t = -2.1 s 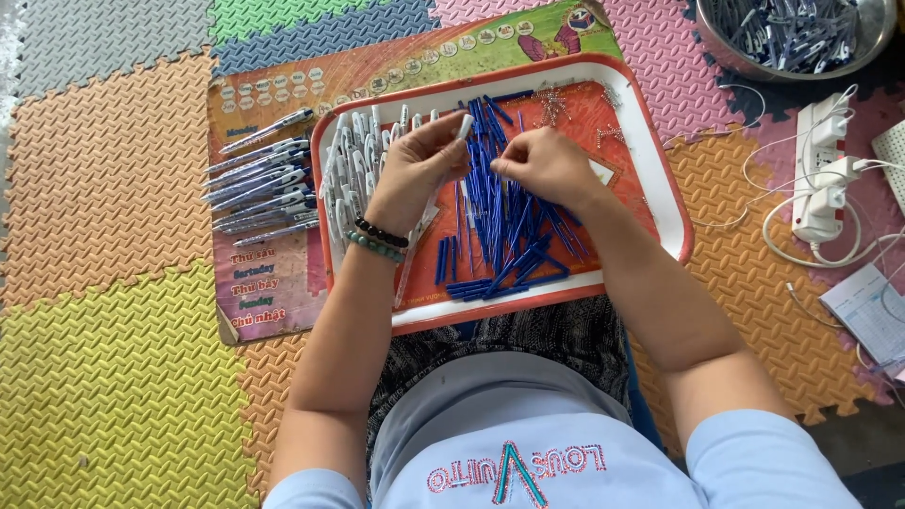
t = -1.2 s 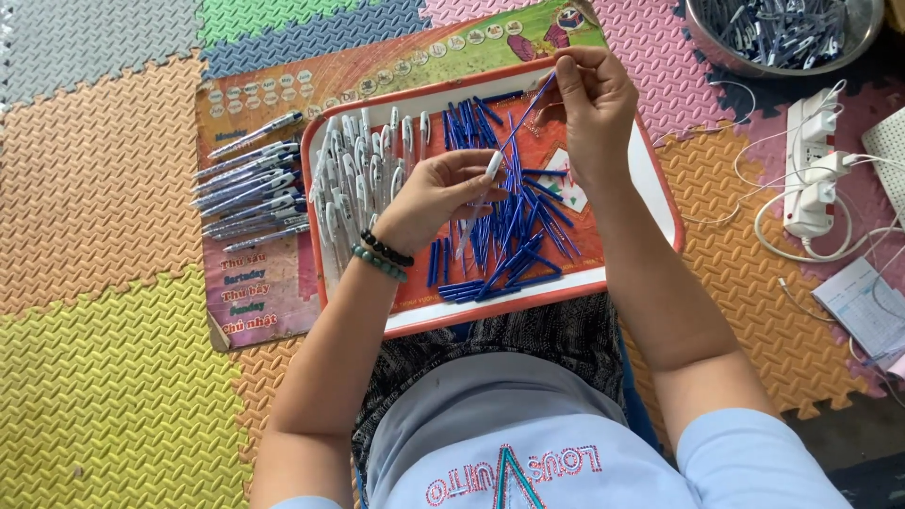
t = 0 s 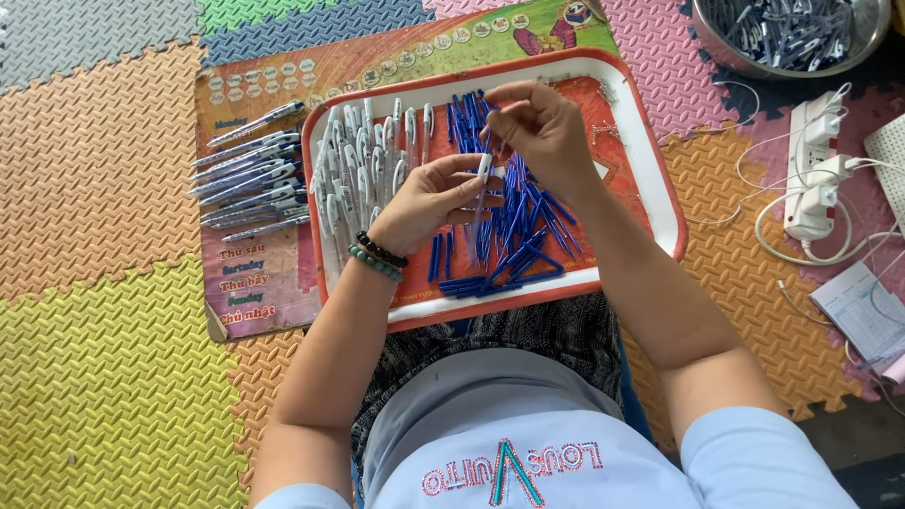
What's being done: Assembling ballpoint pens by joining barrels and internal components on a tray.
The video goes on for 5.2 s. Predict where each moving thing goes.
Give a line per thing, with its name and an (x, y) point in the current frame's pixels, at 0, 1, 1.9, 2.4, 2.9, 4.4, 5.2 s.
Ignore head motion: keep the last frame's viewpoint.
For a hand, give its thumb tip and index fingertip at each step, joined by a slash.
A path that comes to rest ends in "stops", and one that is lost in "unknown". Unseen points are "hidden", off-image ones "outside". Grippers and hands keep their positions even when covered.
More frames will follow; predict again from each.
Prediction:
clear pen barrel with white clip: (481, 191) (443, 190) (453, 181) (457, 184) (464, 195) stops
thin blue ink refill: (489, 146) (445, 203) hidden hidden hidden hidden hidden
left hand: (482, 185)/(494, 163) (441, 182)/(450, 159) (450, 176)/(461, 157) (454, 176)/(462, 159) (462, 187)/(474, 169) (465, 193)/(480, 172) (465, 186)/(473, 158)
right hand: (488, 117)/(487, 101) (437, 142)/(441, 136) (539, 146)/(536, 149) (518, 149)/(514, 140) (483, 125)/(480, 101) (480, 138)/(473, 127) (464, 135)/(452, 121)

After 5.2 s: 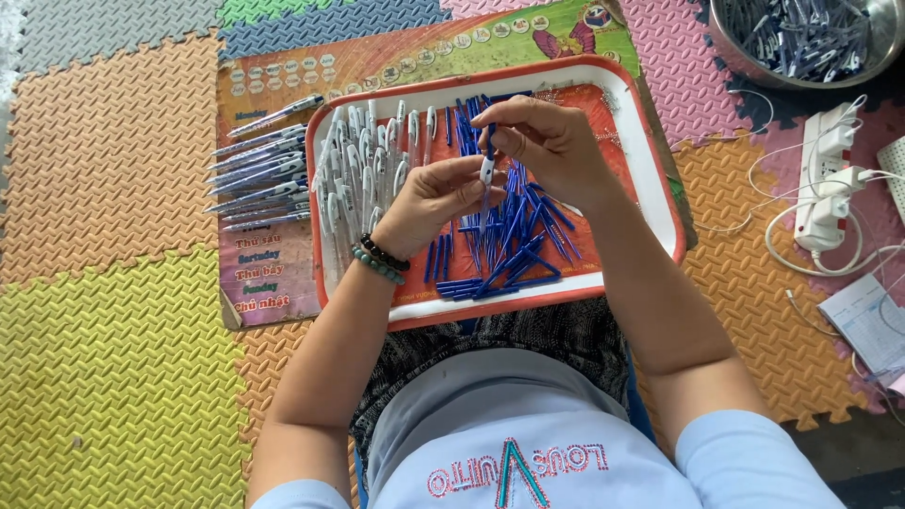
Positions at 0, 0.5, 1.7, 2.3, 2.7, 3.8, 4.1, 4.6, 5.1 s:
clear pen barrel with white clip: (485, 189) (479, 179) (480, 164) (474, 163) (249, 124) hidden hidden hidden hidden
left hand: (483, 184)/(492, 156) (478, 177)/(493, 156) (477, 180)/(485, 148) (468, 173)/(477, 145) (261, 116)/(274, 97) (407, 126)/(407, 115) (422, 150)/(409, 144) (419, 147)/(421, 147) (417, 136)/(418, 134)
right hand: (487, 133)/(476, 119) (505, 122)/(491, 109) (505, 127)/(506, 123) (497, 128)/(502, 130) (535, 100)/(540, 95) (538, 138)/(535, 128) (530, 141)/(529, 137) (528, 135)/(524, 121) (526, 118)/(526, 101)

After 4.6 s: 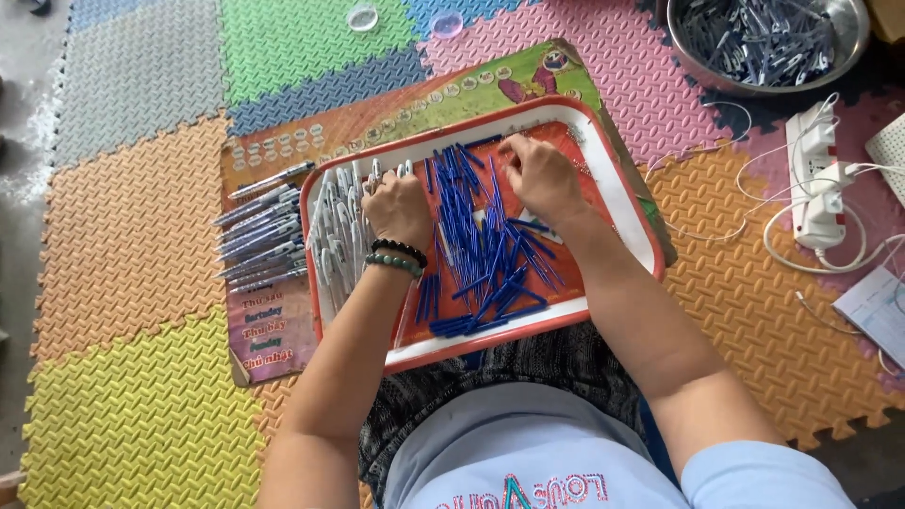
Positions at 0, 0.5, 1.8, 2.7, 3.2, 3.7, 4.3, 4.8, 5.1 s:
clear pen barrel with white clip: hidden hidden (464, 208) (465, 209) (443, 199) (449, 203) (465, 216) (476, 223) (474, 221)
thin blue ink refill: hidden hidden hidden hidden (488, 199) (490, 149) (504, 145) (507, 154) (489, 173)
left hand: (407, 195)/(410, 194) (404, 186)/(405, 184) (463, 217)/(466, 193) (464, 220)/(465, 194) (445, 206)/(444, 184) (451, 213)/(454, 192) (468, 227)/(471, 203) (476, 236)/(484, 214) (473, 232)/(481, 208)
right hand: (506, 172)/(501, 160) (500, 158)/(498, 143) (468, 168)/(471, 159) (473, 161)/(475, 166) (491, 192)/(489, 178) (523, 116)/(527, 96) (535, 104)/(542, 89) (524, 110)/(524, 102) (494, 144)/(491, 136)

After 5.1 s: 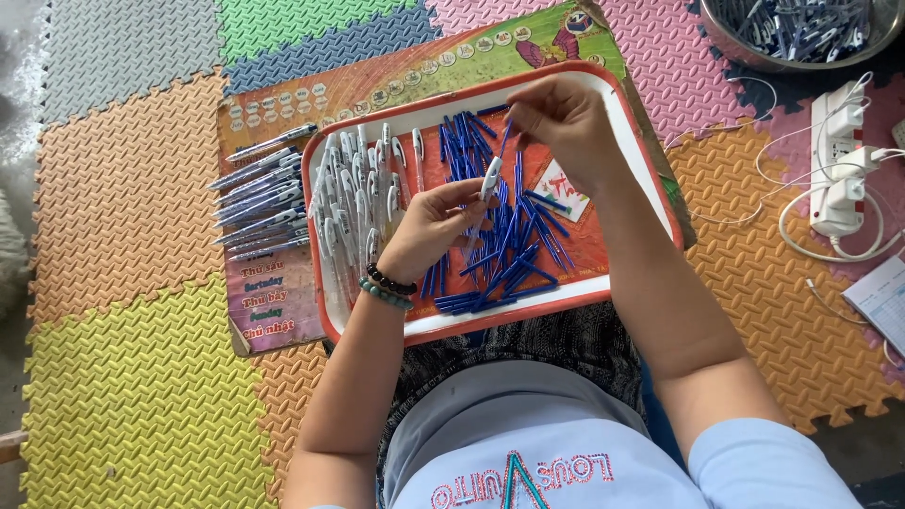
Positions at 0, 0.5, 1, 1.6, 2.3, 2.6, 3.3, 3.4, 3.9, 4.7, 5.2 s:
clear pen barrel with white clip: (484, 197) (462, 173) (461, 175) (484, 195) (482, 189) (482, 188) (479, 179) (479, 180) (306, 162) (258, 164) hidden
short blue plunger tube: hidden hidden hidden (507, 129) (498, 136) (497, 136) (495, 148) hidden hidden hidden hidden
left hand: (483, 208)/(492, 182) (461, 180)/(462, 156) (460, 182)/(463, 160) (484, 207)/(493, 184) (482, 198)/(485, 170) (482, 197)/(484, 169) (475, 195)/(477, 171) (475, 194)/(478, 171) (318, 167)/(333, 146) (264, 173)/(268, 150) (423, 265)/(416, 250)
right hand: (511, 112)/(508, 104) (534, 196)/(539, 185) (518, 173)/(520, 171) (509, 113)/(511, 98) (497, 136)/(494, 116) (495, 140)/(496, 118) (497, 140)/(497, 139) (497, 141)/(499, 140) (504, 126)/(508, 106) (494, 185)/(494, 180) (495, 179)/(502, 172)

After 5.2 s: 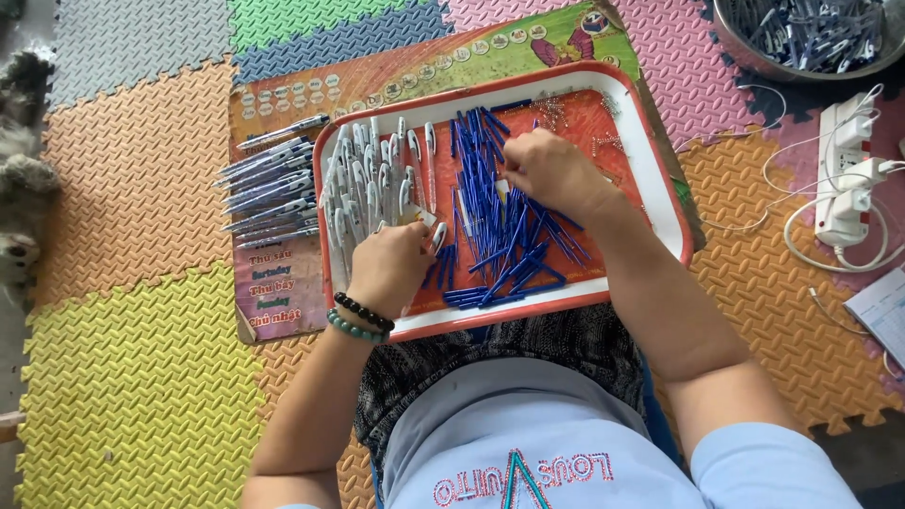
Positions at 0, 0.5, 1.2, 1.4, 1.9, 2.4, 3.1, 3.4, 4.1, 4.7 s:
clear pen barrel with white clip: (430, 254) (482, 189) (475, 192) (455, 179) (456, 182) (475, 198) (484, 205) (489, 211) (484, 201) (420, 166)
thin blue ink refill: hidden hidden hidden hidden (517, 238) (499, 198) (549, 117) (535, 123) (495, 162) hidden
left hand: (430, 261)/(423, 246) (480, 204)/(484, 179) (475, 199)/(476, 174) (450, 182)/(453, 153) (459, 189)/(455, 156) (479, 206)/(480, 173) (485, 218)/(493, 186) (489, 223)/(498, 194) (485, 216)/(492, 182) (418, 165)/(413, 135)
right hand: (505, 178)/(513, 170) (511, 124)/(514, 109) (489, 148)/(484, 149) (517, 219)/(509, 194) (530, 237)/(519, 212) (507, 176)/(508, 162) (571, 77)/(578, 64) (564, 80)/(572, 66) (500, 140)/(502, 131) (451, 250)/(452, 241)

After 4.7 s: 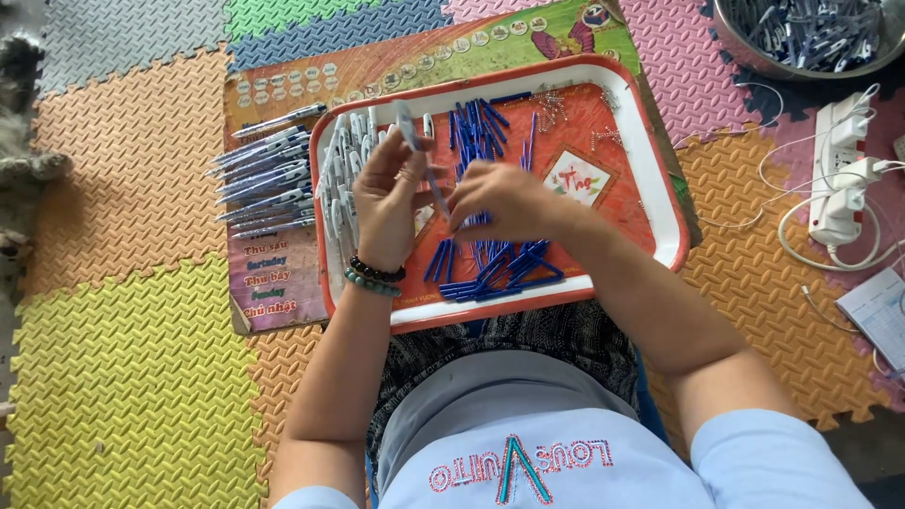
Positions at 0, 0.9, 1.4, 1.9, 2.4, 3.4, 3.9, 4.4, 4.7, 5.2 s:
clear pen barrel with white clip: (421, 156) (461, 173) (463, 175) (467, 179) (476, 184) (476, 180) (473, 175) (456, 167) (262, 144) (260, 150)
short blue plunger tube: hidden (490, 135) (507, 128) (512, 135) (508, 131) (496, 141) hidden hidden hidden hidden
left hand: (419, 155)/(414, 125) (461, 181)/(461, 151) (465, 186)/(465, 154) (463, 191)/(468, 163) (475, 203)/(481, 168) (473, 196)/(477, 165) (469, 192)/(473, 161) (452, 182)/(457, 153) (269, 141)/(275, 124) (252, 163)/(264, 135)
right hand: (452, 242)/(452, 234) (492, 152)/(490, 107) (499, 134)/(497, 123) (507, 143)/(502, 134) (510, 125)/(515, 108) (501, 132)/(499, 121) (494, 141)/(492, 143) (495, 133)/(489, 127) (508, 119)/(505, 115) (516, 128)/(517, 125)

